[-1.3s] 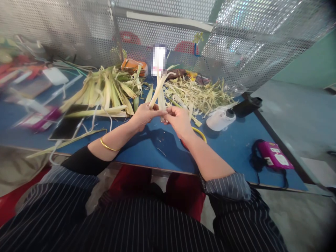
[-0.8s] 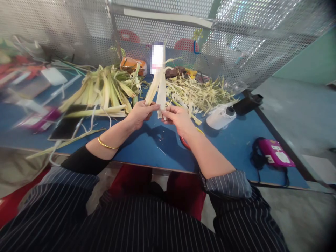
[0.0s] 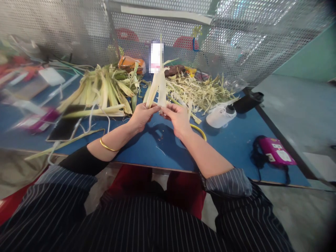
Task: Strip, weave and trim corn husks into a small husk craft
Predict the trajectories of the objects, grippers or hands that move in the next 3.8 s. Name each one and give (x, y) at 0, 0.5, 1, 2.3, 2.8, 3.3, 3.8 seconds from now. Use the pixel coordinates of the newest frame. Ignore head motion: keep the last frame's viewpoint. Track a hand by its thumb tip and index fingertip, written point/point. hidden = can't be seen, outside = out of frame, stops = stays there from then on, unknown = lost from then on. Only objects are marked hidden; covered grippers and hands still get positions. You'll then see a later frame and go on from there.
bundle of pale corn husks: (153, 92) (156, 93) (155, 93) (153, 92) (160, 96) (158, 97) (155, 95)
single tapered corn husk: (162, 87) (167, 87) (168, 89) (161, 92) (171, 104) (167, 107) (165, 107)
left hand: (162, 107)/(158, 111) (162, 108)/(159, 112) (164, 109)/(159, 113) (161, 106)/(155, 111) (168, 111)/(162, 117) (167, 112)/(161, 115) (165, 111)/(162, 112)
right hand: (161, 107)/(162, 109) (161, 107)/(164, 112) (161, 108)/(163, 112) (160, 112)/(164, 117) (167, 104)/(170, 109) (164, 105)/(168, 110) (162, 106)/(167, 112)

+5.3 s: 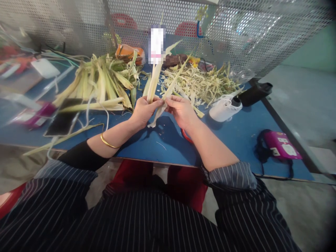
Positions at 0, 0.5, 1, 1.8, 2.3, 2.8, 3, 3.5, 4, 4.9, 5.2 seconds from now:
bundle of pale corn husks: (153, 85) (155, 84) (159, 88) (152, 83) (142, 78) (142, 76) (142, 75) (147, 79) (148, 82) (134, 77) (136, 76)
single tapered corn husk: (165, 99) (164, 98) (166, 97) (160, 94) (147, 90) (151, 87) (152, 86) (156, 91) (159, 92) (156, 91) (163, 83)
narrow corn husk strip: hidden hidden hidden hidden (190, 99) (266, 60) (181, 87) (184, 86) (192, 101) hidden hidden
left hand: (164, 102)/(161, 105) (162, 101)/(158, 104) (167, 103)/(159, 107) (156, 98)/(153, 102) (151, 93)/(144, 97) unknown
right hand: (163, 98)/(167, 105) (159, 100)/(166, 105) (163, 102)/(168, 104) (162, 98)/(165, 104) (203, 101)/(198, 107) (195, 85)/(196, 85) (182, 94)/(183, 96) (187, 93)/(185, 96) (155, 109)/(158, 113) (168, 103)/(167, 108) (172, 99)/(170, 103)

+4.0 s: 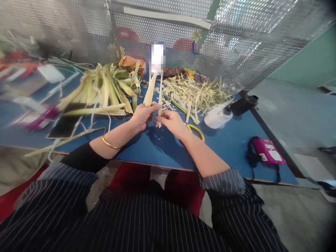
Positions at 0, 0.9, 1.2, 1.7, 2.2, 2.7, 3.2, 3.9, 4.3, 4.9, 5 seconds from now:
bundle of pale corn husks: (150, 91) (138, 87) (140, 86) (149, 88) (141, 85) (135, 85) (131, 84) (136, 85) (137, 84) (145, 88) (145, 89)
single tapered corn husk: (160, 100) (157, 99) (164, 93) (157, 105) (152, 103) (151, 100) (151, 98) (152, 99) (151, 100) (157, 106) (156, 105)
red and yellow scissors: (192, 130) (192, 130) (192, 130) (192, 130) (183, 128) (187, 132) (163, 144) (159, 133) (170, 131) (175, 140) (175, 140)
left hand: (162, 106)/(156, 109) (153, 96)/(150, 100) (155, 96)/(154, 100) (160, 98)/(160, 105) (153, 92)/(154, 101) (149, 90)/(151, 96) (146, 89)/(150, 93) (151, 92)/(155, 96) (151, 91)/(154, 97) (156, 98)/(159, 103) (156, 97)/(159, 103)
right hand: (156, 116)/(158, 119) (168, 111)/(166, 114) (171, 107)/(169, 110) (159, 113)/(157, 117) (184, 130)/(186, 128) (189, 137)/(191, 123) (169, 141)/(161, 136) (161, 123)/(157, 128) (164, 130)/(169, 126) (158, 111)/(162, 115) (159, 109)/(159, 115)

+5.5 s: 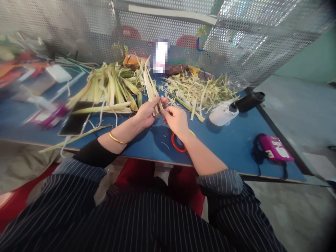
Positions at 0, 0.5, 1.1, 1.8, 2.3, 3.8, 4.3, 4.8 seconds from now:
bundle of pale corn husks: (150, 90) (152, 85) (179, 102) (175, 114) (172, 116) (173, 104) (173, 106) (165, 107)
single tapered corn husk: (159, 100) (159, 89) hidden hidden hidden hidden hidden hidden
left hand: (159, 96)/(164, 100) (163, 95)/(162, 104) (177, 112)/(172, 122) (175, 115)/(182, 123) (177, 120)/(177, 123) (172, 105)/(173, 111) (171, 112)/(171, 116) (166, 108)/(168, 111)
right hand: (162, 110)/(163, 117) (164, 108)/(168, 116) (175, 102)/(177, 105) (186, 91)/(181, 106) (173, 100)/(174, 110) (172, 101)/(174, 106) (172, 103)/(173, 107) (193, 100)/(191, 95)

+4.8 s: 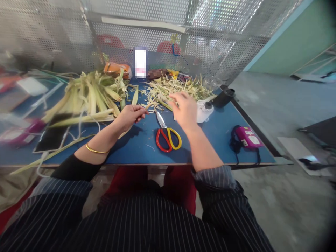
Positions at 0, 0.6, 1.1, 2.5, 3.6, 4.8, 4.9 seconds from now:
left hand: (147, 112)/(149, 114) (148, 112)/(150, 115) (149, 115)/(151, 118) (150, 116)/(152, 120) (150, 118)/(153, 121) stops
right hand: (170, 102)/(169, 98) (192, 105)/(191, 106) (193, 117)/(194, 113) (192, 134)/(194, 134) (191, 128)/(194, 130) (200, 122)/(198, 123) (198, 121)/(196, 122)

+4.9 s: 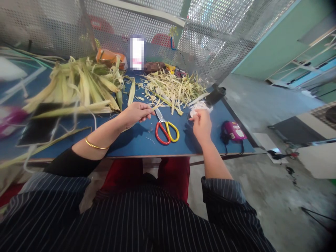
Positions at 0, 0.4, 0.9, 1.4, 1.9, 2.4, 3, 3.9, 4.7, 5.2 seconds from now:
bundle of pale corn husks: (150, 109) (150, 110) (150, 110) (150, 110) (151, 110) (152, 109) (150, 126) (138, 114) (137, 112) (134, 109)
red and yellow scissors: (165, 128) (165, 128) (165, 128) (165, 128) (165, 128) (165, 128) (165, 128) (183, 134) (189, 129) (181, 136)
left hand: (152, 112)/(155, 115) (153, 112)/(155, 116) (153, 112)/(155, 116) (153, 113)/(155, 116) (152, 113)/(155, 116) (153, 112)/(154, 115) (169, 117)/(167, 120) (153, 104)/(153, 105) (151, 102)/(153, 104) (151, 98)/(152, 102)
right hand: (195, 115)/(193, 116) (200, 108)/(210, 104) (199, 116)/(201, 101) (201, 114)/(199, 114) (197, 121)/(196, 122) (188, 126)/(186, 127) (165, 125)/(164, 125) (180, 137)/(179, 129) (182, 125)/(184, 127) (153, 111)/(151, 103)

